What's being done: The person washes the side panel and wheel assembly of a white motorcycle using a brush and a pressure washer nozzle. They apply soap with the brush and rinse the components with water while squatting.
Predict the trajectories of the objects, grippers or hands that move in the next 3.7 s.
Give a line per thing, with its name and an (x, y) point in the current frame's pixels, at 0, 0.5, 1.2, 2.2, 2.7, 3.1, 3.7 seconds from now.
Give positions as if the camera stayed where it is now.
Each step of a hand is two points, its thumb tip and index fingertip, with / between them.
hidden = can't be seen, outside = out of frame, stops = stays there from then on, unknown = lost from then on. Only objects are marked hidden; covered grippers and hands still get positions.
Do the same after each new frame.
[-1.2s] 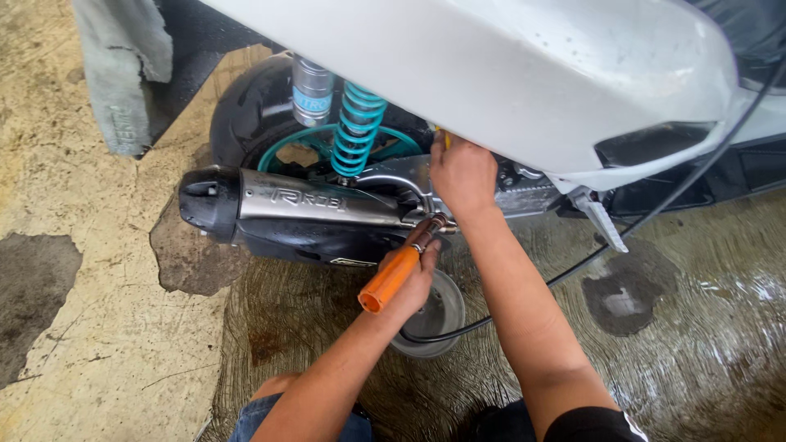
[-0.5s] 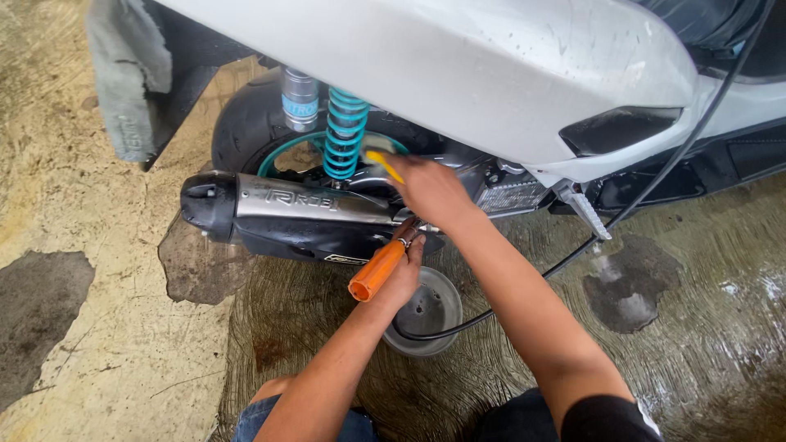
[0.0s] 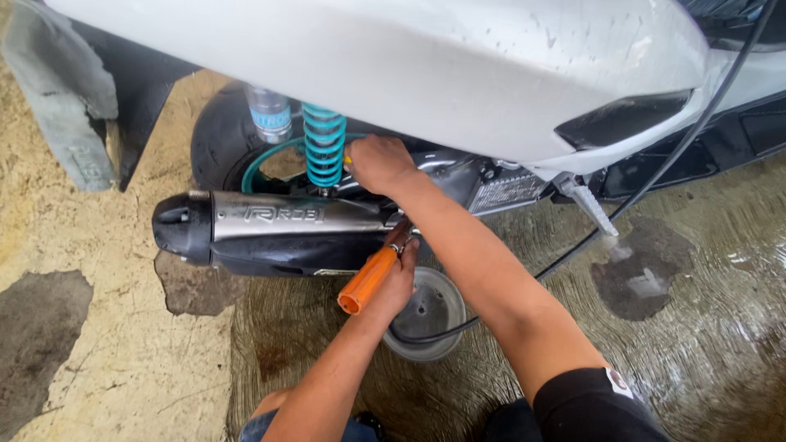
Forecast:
orange pressure washer nozzle: (373, 273) (371, 273) (364, 267) (368, 273) (352, 281) (353, 281) (368, 282)
yellow-handled brush: (348, 160) (347, 164) (468, 253) (433, 281) (421, 290) (413, 297) hidden
left hand: (416, 240)/(412, 219) (417, 240)/(410, 216) (411, 243)/(404, 223) (410, 251)/(403, 227) (399, 254)/(395, 229) (399, 252)/(393, 225) (411, 256)/(404, 231)
right hand: (348, 166)/(353, 163) (351, 176)/(348, 165) (488, 243)/(486, 240) (422, 284)/(425, 278) (432, 275)/(426, 274) (425, 292)/(429, 282) (426, 323)/(416, 303)

